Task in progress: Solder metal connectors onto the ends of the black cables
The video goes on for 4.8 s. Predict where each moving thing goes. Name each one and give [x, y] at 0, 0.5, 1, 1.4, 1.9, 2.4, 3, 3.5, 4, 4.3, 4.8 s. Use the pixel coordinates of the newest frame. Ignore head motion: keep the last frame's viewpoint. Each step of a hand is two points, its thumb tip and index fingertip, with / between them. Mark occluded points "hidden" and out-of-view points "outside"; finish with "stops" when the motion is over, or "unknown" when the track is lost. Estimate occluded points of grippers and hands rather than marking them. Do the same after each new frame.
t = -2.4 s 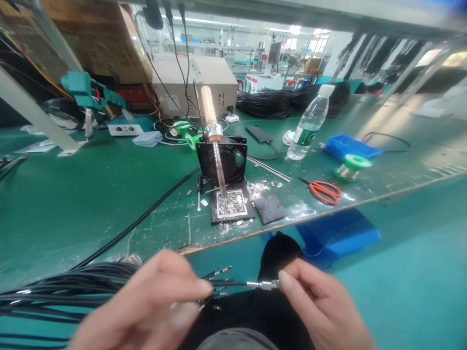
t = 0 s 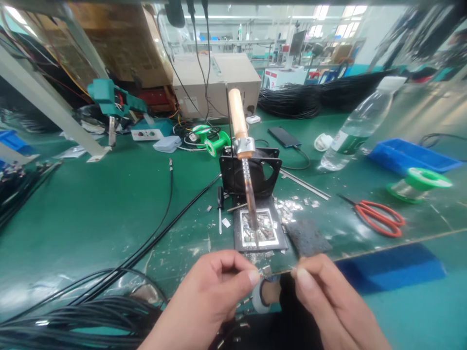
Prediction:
black cable with metal connectors: [117, 269] [117, 264] [121, 262] [125, 259] [127, 258] [128, 256] stops
short piece of solder wire: [286, 272] [272, 272] [264, 270] [263, 262] [262, 258] [262, 256] stops
left hand: [266, 269]/[255, 283] [266, 266]/[253, 281] [266, 264]/[252, 274] [264, 253]/[247, 264] [265, 250]/[248, 259] [261, 254]/[248, 258] [261, 250]/[247, 256] stops
right hand: [298, 271]/[294, 291] [281, 282]/[280, 287] [275, 280]/[274, 285] [271, 272]/[272, 275] [269, 269]/[271, 273] [269, 268]/[269, 272] [268, 265]/[268, 267] stops

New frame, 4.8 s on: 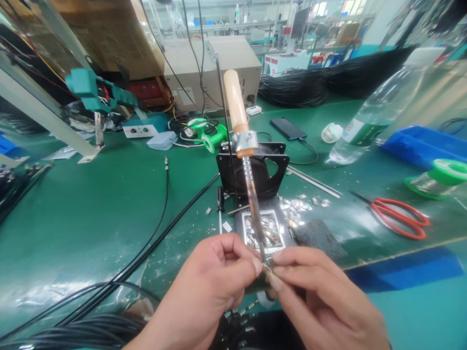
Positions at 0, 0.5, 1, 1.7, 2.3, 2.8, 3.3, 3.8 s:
black cable with metal connectors: [109, 283] [109, 284] [112, 283] [112, 283] [110, 285] [105, 286] [98, 290] [95, 292]
short piece of solder wire: [266, 267] [266, 268] [267, 267] [267, 268] [267, 270] [269, 283] [271, 290] [269, 293]
left hand: [269, 264]/[250, 271] [270, 264]/[251, 271] [269, 270]/[251, 270] [270, 270]/[250, 272] [267, 271]/[250, 274] [270, 284]/[255, 290] [272, 286]/[257, 299] [272, 284]/[253, 300]
right hand: [277, 277]/[276, 283] [279, 281]/[279, 288] [276, 279]/[277, 286] [277, 280]/[276, 287] [276, 281]/[277, 290] [280, 296]/[282, 307] [280, 303]/[282, 317] [278, 303]/[281, 318]

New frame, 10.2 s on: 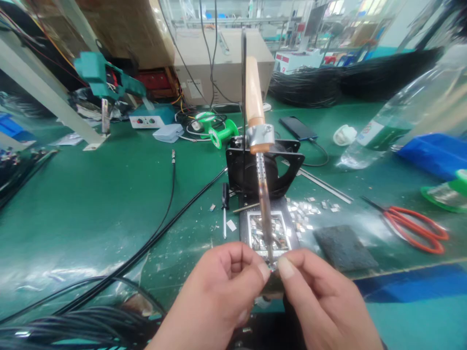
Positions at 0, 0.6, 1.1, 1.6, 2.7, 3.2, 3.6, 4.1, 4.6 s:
black cable with metal connectors: [106, 277] [104, 278] [105, 277] [106, 277] [96, 282] [98, 282] [100, 280] stops
left hand: [270, 261]/[261, 281] [269, 263]/[258, 281] [272, 265]/[259, 282] [271, 266]/[259, 283] [282, 273]/[262, 287] [286, 277]/[260, 286] [280, 279]/[258, 283] [275, 278]/[256, 275] [277, 271]/[256, 276]

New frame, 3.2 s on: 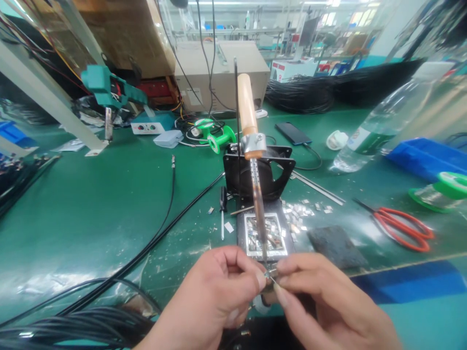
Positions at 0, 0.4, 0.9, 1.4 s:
left hand: [278, 273]/[255, 283] [274, 275]/[254, 280] [269, 275]/[252, 273] [271, 268]/[252, 274]
right hand: [282, 291]/[282, 302] [277, 287]/[277, 295] [277, 282]/[277, 288] [277, 280]/[278, 287]

